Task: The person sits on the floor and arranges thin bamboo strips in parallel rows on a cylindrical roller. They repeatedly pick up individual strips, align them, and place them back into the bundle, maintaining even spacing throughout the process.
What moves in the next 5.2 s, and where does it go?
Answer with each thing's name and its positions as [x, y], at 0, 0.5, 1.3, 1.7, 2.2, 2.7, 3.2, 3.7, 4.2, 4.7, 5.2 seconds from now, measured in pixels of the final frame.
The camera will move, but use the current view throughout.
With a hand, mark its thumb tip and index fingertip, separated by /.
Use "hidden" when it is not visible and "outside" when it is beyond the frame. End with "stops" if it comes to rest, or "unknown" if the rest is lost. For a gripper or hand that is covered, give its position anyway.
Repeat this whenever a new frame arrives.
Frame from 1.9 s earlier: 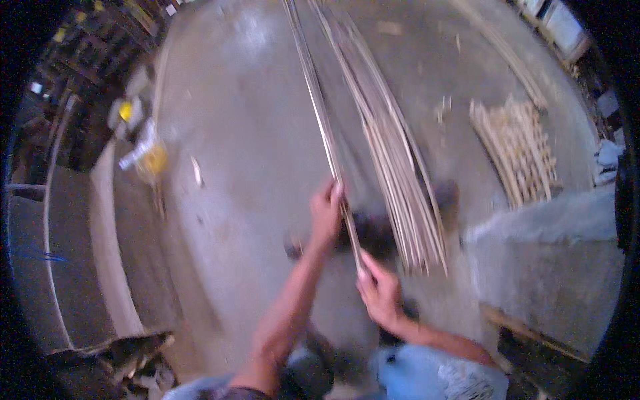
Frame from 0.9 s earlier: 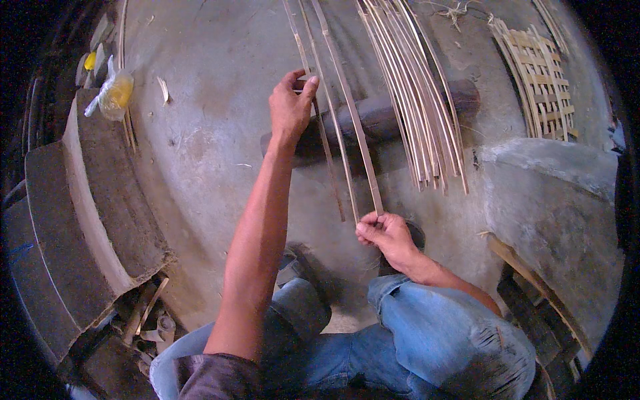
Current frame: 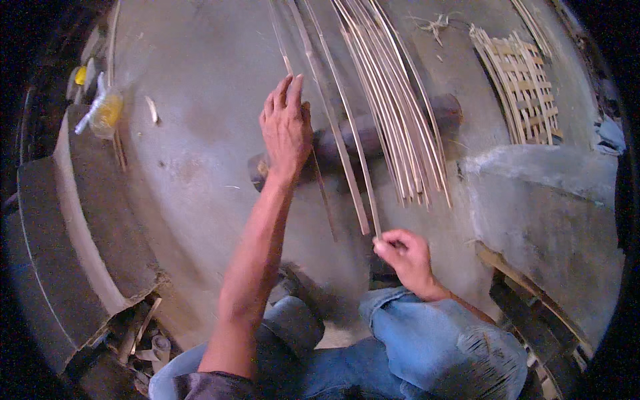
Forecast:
flat brown bamboo strip: [345, 105] [334, 97] hidden hidden hidden hidden hidden hidden hidden hidden hidden
long bamboo strip: hidden [363, 106] [403, 27] outside outside outside outside hidden hidden hidden hidden
long pale bamboo strip: hidden hidden hidden hidden [452, 8] [452, 8] [401, 19] [393, 12] [355, 59] [337, 39] outside
left hand: [307, 106]/[302, 89] [324, 119]/[313, 92] [327, 124]/[317, 97] [324, 128]/[322, 105] [330, 125]/[325, 100] [385, 161]/[397, 131] [296, 113]/[290, 91] [312, 121]/[301, 102] [305, 121]/[295, 101] [308, 127]/[292, 105] [329, 125]/[302, 101]
right hand: [374, 246]/[373, 242] [383, 217]/[374, 223] [405, 188]/[386, 136] [399, 155]/[398, 104] [357, 220]/[361, 189] [465, 82]/[478, 78] [432, 85]/[432, 84] [408, 120]/[404, 104] [372, 182]/[376, 152] [384, 159]/[364, 154] [382, 218]/[367, 231]

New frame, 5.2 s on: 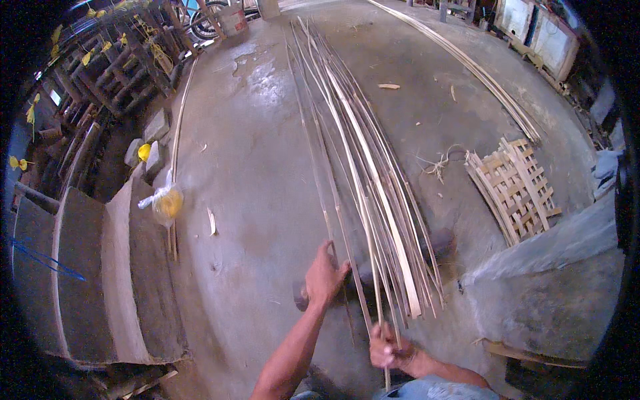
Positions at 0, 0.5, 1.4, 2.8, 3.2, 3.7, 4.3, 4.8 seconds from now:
flat tan bamboo strip: [337, 210] [337, 210] [319, 161] [324, 232] [331, 215] stops
flat brown bamboo strip: hidden hidden hidden [366, 253] [351, 203] [342, 186] [332, 198] [349, 263]
left hand: [347, 263]/[328, 244] [338, 265]/[322, 244] [323, 262]/[313, 245] [337, 264]/[320, 239] [348, 264]/[343, 245] [350, 265]/[343, 246] [350, 262]/[345, 243] [350, 259]/[342, 236]
right hand: [384, 329]/[372, 339] [368, 299]/[360, 298] [360, 289]/[363, 251] [403, 330]/[394, 340] [374, 303]/[367, 290] [378, 319]/[369, 303] [367, 319]/[364, 304] [372, 357]/[370, 354]

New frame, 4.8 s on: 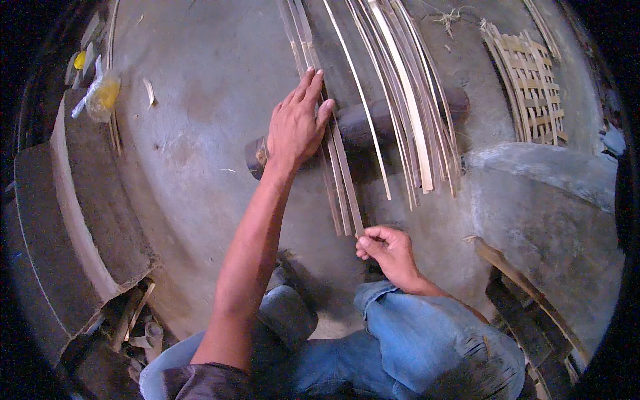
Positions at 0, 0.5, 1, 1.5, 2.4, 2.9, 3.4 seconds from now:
flat brown bamboo strip: [326, 100] [319, 112] [320, 106] [320, 106] hidden hidden hidden
narrow pale bamboo strip: [358, 85] [358, 85] [358, 85] [340, 78] [334, 96] [333, 124] [333, 124]
narrow pale bamboo strip: hidden hidden hidden hidden [367, 80] [367, 80] [356, 90]
left hand: [329, 102]/[317, 71] [306, 98]/[300, 72] [319, 99]/[302, 75] [312, 102]/[297, 75] [314, 101]/[311, 75] [322, 102]/[320, 79] [320, 101]/[320, 79]
right hand: [361, 241]/[358, 235] [349, 243]/[350, 242] [389, 206]/[378, 209] [371, 206]/[362, 205] [367, 232]/[361, 224] [375, 216]/[372, 211] [379, 205]/[375, 203]

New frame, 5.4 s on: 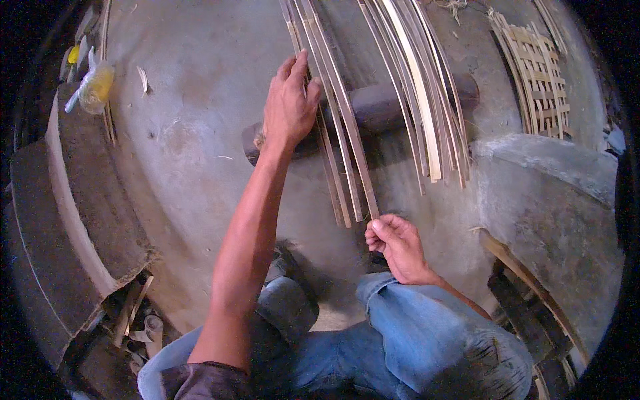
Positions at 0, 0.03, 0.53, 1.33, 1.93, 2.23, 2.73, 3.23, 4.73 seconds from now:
thin brown bamboo strip: [397, 90] [397, 90] [397, 90] [397, 90] [394, 89] outside [337, 41] [348, 87] [352, 97]
left hand: [315, 81]/[301, 54] [314, 81]/[301, 53] [327, 78]/[307, 50] [332, 80]/[314, 51] [336, 86]/[314, 52] [340, 93]/[334, 62] [339, 90]/[331, 59] [335, 85]/[326, 52] [334, 86]/[329, 57]
right hand: [372, 226]/[366, 228] [373, 228]/[366, 231] [359, 216]/[354, 220] [367, 212]/[362, 214] [415, 194]/[401, 189] [403, 140]/[387, 115] [391, 177]/[382, 159] [379, 216]/[378, 205] [421, 180]/[408, 187]

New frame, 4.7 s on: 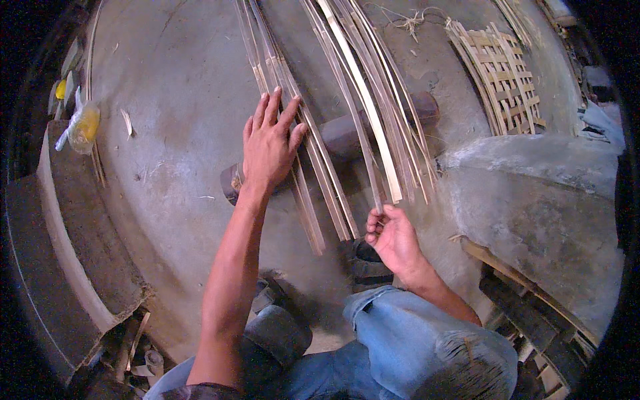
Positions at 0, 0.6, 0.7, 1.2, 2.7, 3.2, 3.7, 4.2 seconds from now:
flat brown bamboo strip: [353, 110] [309, 28] [307, 27] [275, 106] [275, 142] [277, 145] [277, 144] hidden
left hand: [301, 126]/[293, 99] [300, 131]/[293, 103] [305, 130]/[297, 101] [305, 130]/[298, 102] [257, 113]/[259, 102] [261, 110]/[258, 102] [272, 111]/[260, 100] [320, 136]/[302, 94]
right hand: [391, 205]/[380, 213] [353, 186]/[332, 167] [347, 173]/[328, 157] [329, 244]/[313, 231] [307, 262]/[309, 251] [311, 262]/[312, 250] [328, 249]/[328, 248] [373, 218]/[366, 211]

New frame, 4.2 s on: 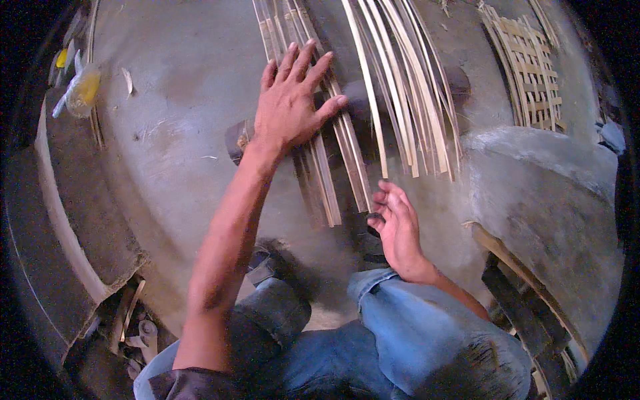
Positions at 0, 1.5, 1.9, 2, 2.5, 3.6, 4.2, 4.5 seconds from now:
flat pale bamboo strip: [369, 85] [338, 93] [348, 102] [349, 104] [334, 21] outside [284, 102] [283, 110]
left hand: [341, 96]/[325, 49] [322, 86]/[313, 51] [330, 89]/[324, 55] [333, 91]/[326, 55] [348, 111]/[325, 58] [259, 60]/[260, 46] [271, 73]/[256, 63] [267, 74]/[254, 64]
right hand: [390, 192]/[383, 184] [372, 219]/[369, 208] [372, 211]/[376, 204] [371, 213]/[376, 203] [398, 161]/[383, 142] [291, 182]/[291, 146] [321, 228]/[308, 224] [316, 229]/[309, 229]

